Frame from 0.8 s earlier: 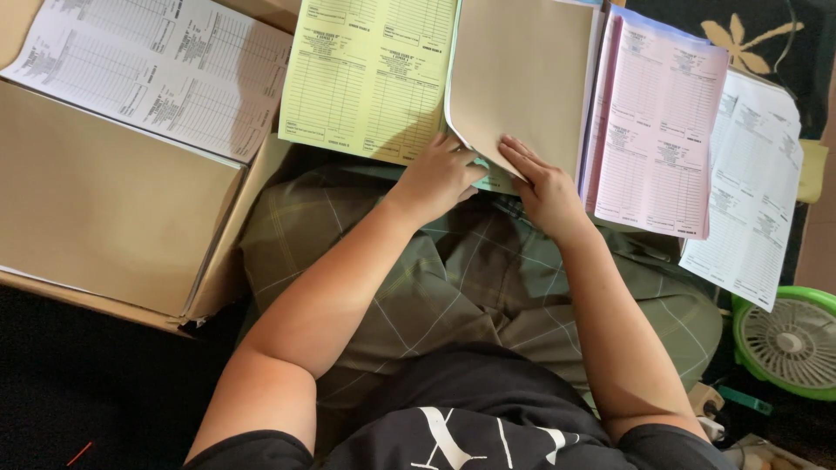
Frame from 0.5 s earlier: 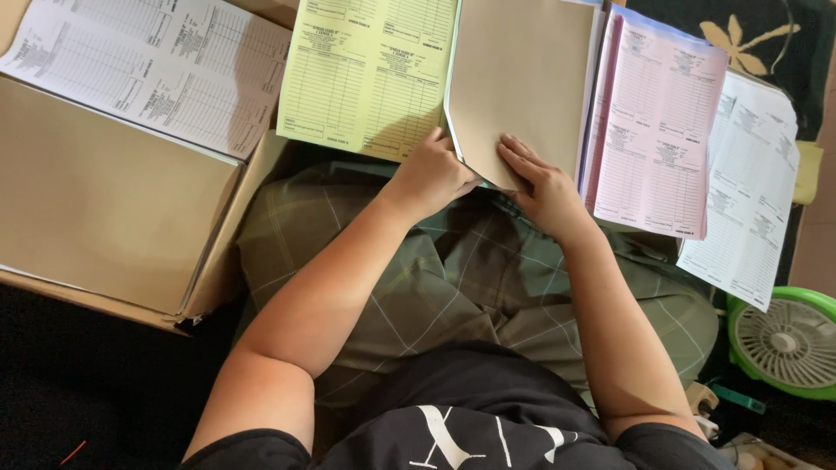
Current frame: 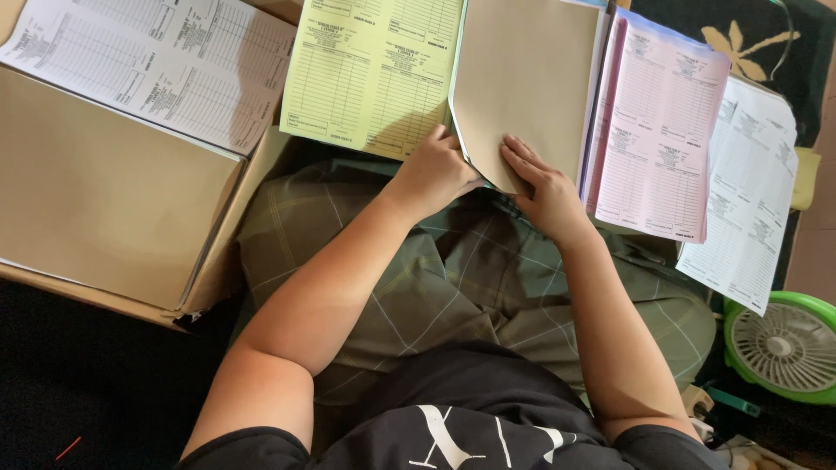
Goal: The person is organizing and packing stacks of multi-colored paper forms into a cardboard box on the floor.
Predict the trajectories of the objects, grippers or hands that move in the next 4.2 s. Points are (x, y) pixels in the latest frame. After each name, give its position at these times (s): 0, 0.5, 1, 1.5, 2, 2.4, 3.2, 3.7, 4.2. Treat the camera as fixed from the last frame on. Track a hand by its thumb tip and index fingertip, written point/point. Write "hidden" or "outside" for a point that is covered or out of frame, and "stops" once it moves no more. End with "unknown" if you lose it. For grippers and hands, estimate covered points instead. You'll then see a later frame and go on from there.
stack of paper forms with brown cover: (526, 86) (526, 87) (533, 70) (389, 15) (378, 55) (541, 59) (791, 235) (790, 235) (827, 222)
left hand: (482, 182)/(471, 179) (480, 188)/(469, 178) (461, 144)/(467, 140) (333, 139)/(343, 120) (320, 113)/(315, 124) (586, 200)/(606, 192) (729, 276)/(728, 276) (726, 272)/(721, 276) (639, 227)/(639, 191)
right hand: (518, 199)/(499, 149) (518, 199)/(499, 149) (543, 169)/(536, 148) (420, 96)/(379, 48) (353, 140)/(349, 95) (642, 136)/(646, 138) (753, 286)/(751, 263) (728, 289)/(740, 261) (831, 267)/outside

